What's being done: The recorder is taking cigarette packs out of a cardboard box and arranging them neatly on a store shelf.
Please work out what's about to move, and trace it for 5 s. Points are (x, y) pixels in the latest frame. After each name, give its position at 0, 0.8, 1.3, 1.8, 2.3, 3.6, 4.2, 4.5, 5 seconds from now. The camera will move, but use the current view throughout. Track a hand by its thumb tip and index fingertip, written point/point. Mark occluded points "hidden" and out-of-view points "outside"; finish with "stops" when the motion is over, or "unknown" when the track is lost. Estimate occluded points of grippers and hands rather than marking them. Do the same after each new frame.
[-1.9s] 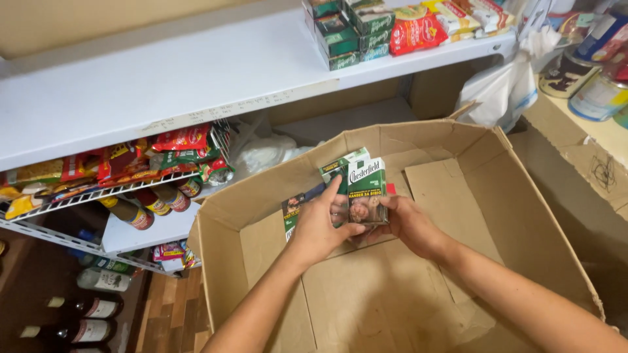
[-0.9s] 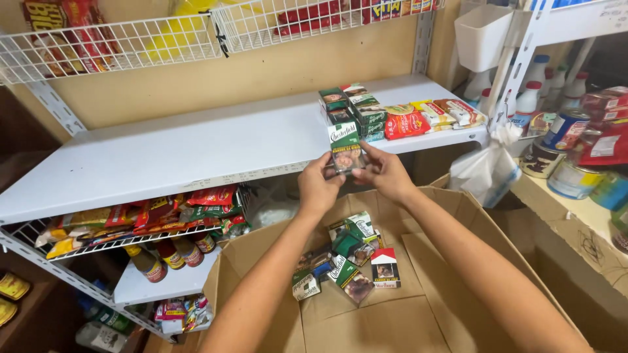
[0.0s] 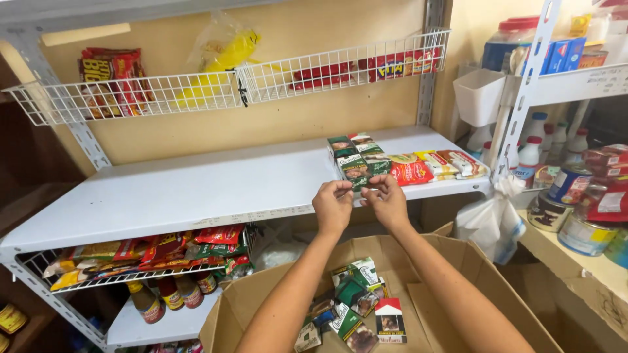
green and white Chesterfield cigarette pack: (354, 173) (355, 173) (356, 167) (354, 159) stops
green and white Chesterfield cigarette pack: (353, 329) (353, 329) (353, 329) (353, 329) (365, 297) (394, 266) (362, 265) (361, 262) (356, 250)
left hand: (351, 192)/(349, 185) (350, 194)/(347, 176) (351, 193)/(347, 174) (358, 243)/(359, 224) (374, 333)/(380, 318) (364, 326)/(358, 286) (370, 297)/(371, 279) (364, 288)/(355, 256) (358, 288)/(342, 237)
right hand: (364, 190)/(373, 182) (359, 195)/(363, 173) (359, 193)/(363, 172) (383, 219)/(380, 201) (388, 320)/(378, 293) (426, 278)/(414, 298) (400, 285)/(377, 301) (388, 295)/(384, 270) (378, 288)/(376, 251)

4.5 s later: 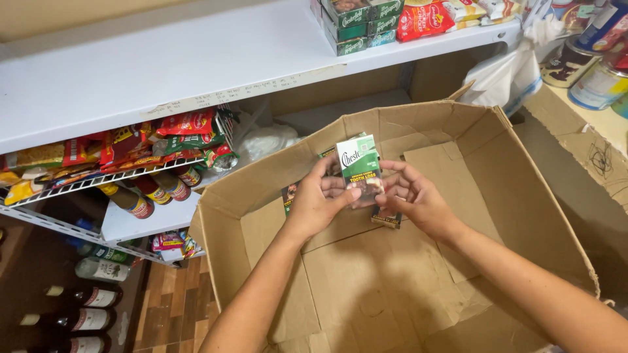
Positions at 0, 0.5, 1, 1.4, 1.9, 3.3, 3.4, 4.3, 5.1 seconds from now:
green and white Chesterfield cigarette pack: (361, 171) (352, 153) (322, 95) (310, 75) (312, 63) (313, 51) (314, 50) stops
left hand: (357, 191)/(343, 155) (349, 190)/(326, 133) (323, 133)/(307, 90) (313, 105)/(294, 78) (311, 89)/(297, 74) (322, 109)/(321, 79) (322, 107)/(321, 78) (147, 163)/(185, 156) (326, 228)/(312, 182)
right hand: (384, 195)/(378, 166) (371, 188)/(369, 146) (340, 131)/(336, 91) (331, 102)/(327, 78) (334, 87)/(335, 71) (332, 96)/(333, 60) (331, 95)/(333, 60) (376, 110)/(370, 77) (350, 217)/(331, 186)

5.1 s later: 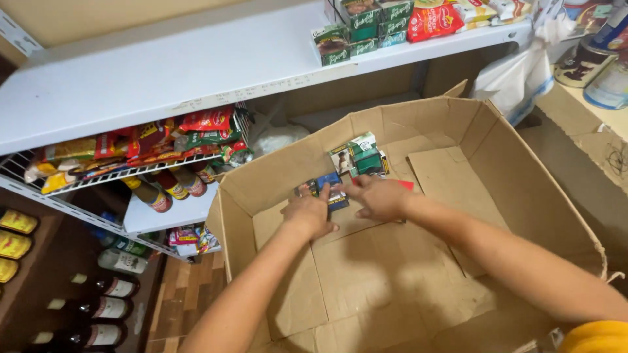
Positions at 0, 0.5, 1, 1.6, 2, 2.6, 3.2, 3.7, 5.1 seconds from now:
blue cigarette pack: (333, 190) (350, 188) (352, 177) (346, 178) (358, 182) (355, 172) (350, 145) (337, 75) (330, 44)
left hand: (337, 230)/(324, 182) (343, 222)/(331, 177) (352, 205)/(323, 171) (357, 206)/(343, 181) (357, 220)/(341, 176) (353, 202)/(339, 166) (347, 174)/(336, 136) (335, 106)/(317, 74) (322, 70)/(314, 67)
right hand: (362, 219)/(343, 187) (351, 203)/(362, 187) (363, 189)/(360, 178) (358, 195)/(349, 183) (363, 191)/(355, 175) (367, 212)/(355, 176) (358, 172)/(353, 145) (348, 102)/(350, 74) (348, 67)/(350, 55)

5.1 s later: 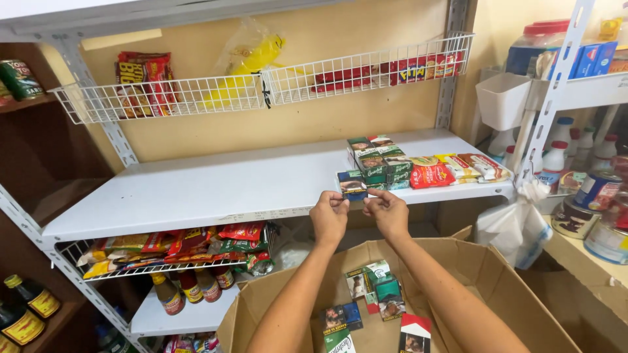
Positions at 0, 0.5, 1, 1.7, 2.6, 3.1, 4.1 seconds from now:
left hand: (346, 201)/(340, 198) (344, 197)/(340, 194) (348, 203)/(346, 194) (349, 204)/(340, 185) (352, 208)/(338, 184) (358, 254)/(354, 226) (361, 316)/(360, 293)
right hand: (366, 200)/(368, 191) (366, 206)/(369, 190) (364, 211)/(368, 185) (360, 218)/(366, 182) (367, 216)/(371, 179) (387, 244)/(380, 210) (404, 332)/(411, 262)

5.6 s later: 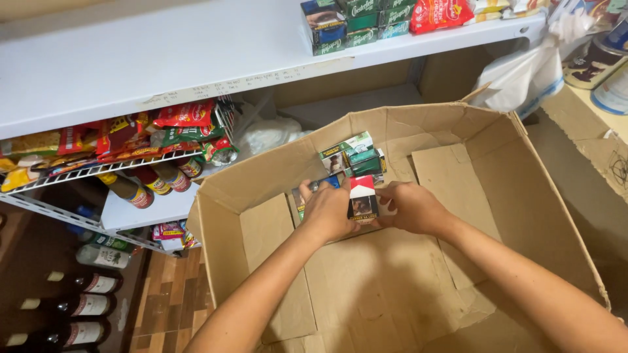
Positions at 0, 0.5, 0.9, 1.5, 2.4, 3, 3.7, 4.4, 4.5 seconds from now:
red and white Marlboro cigarette pack: (363, 200) (366, 156) (352, 88) (321, 40) (317, 24) (316, 15) (321, 13) (318, 18) (318, 18)
left hand: (359, 231)/(349, 185) (351, 179)/(329, 127) (338, 120)/(321, 78) (313, 71)/(300, 40) (315, 66)/(298, 35) (321, 78)/(300, 33) (327, 80)/(303, 34) (344, 199)/(343, 186) (344, 202)/(345, 188)
right hand: (376, 224)/(372, 193) (376, 180)/(375, 137) (362, 116)/(365, 79) (340, 64)/(340, 35) (337, 63)/(341, 30) (338, 68)/(344, 28) (341, 74)/(345, 30) (376, 179)/(368, 161) (377, 182)/(368, 161)

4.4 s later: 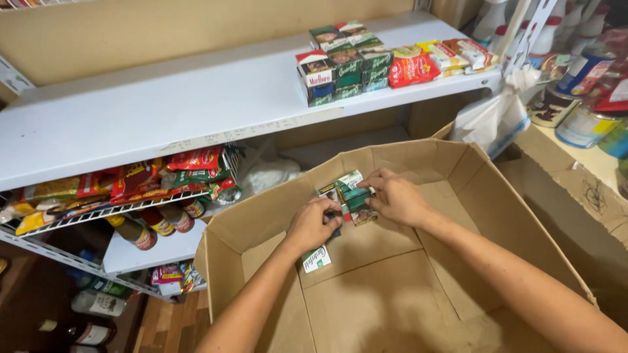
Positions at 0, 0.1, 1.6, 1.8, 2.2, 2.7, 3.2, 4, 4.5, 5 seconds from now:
dark green cigarette pack: (359, 204) (359, 204) (369, 226) (360, 219) (353, 179) (322, 114) (321, 113) (316, 102) (325, 101) (327, 100)
left hand: (338, 222)/(338, 209) (339, 225)/(339, 212) (345, 239)/(342, 233) (359, 255)/(346, 232) (356, 213)/(337, 174) (317, 136)/(307, 114) (314, 126)/(303, 109) (312, 114)/(304, 112) (307, 85)/(299, 57) (302, 61)/(301, 54)
right hand: (367, 202)/(360, 186) (369, 205)/(360, 186) (369, 236)/(375, 217) (376, 243)/(365, 208) (370, 207)/(361, 172) (334, 135)/(338, 116) (329, 125)/(334, 109) (333, 112)/(330, 98) (327, 110)/(332, 99) (328, 108)/(335, 99)

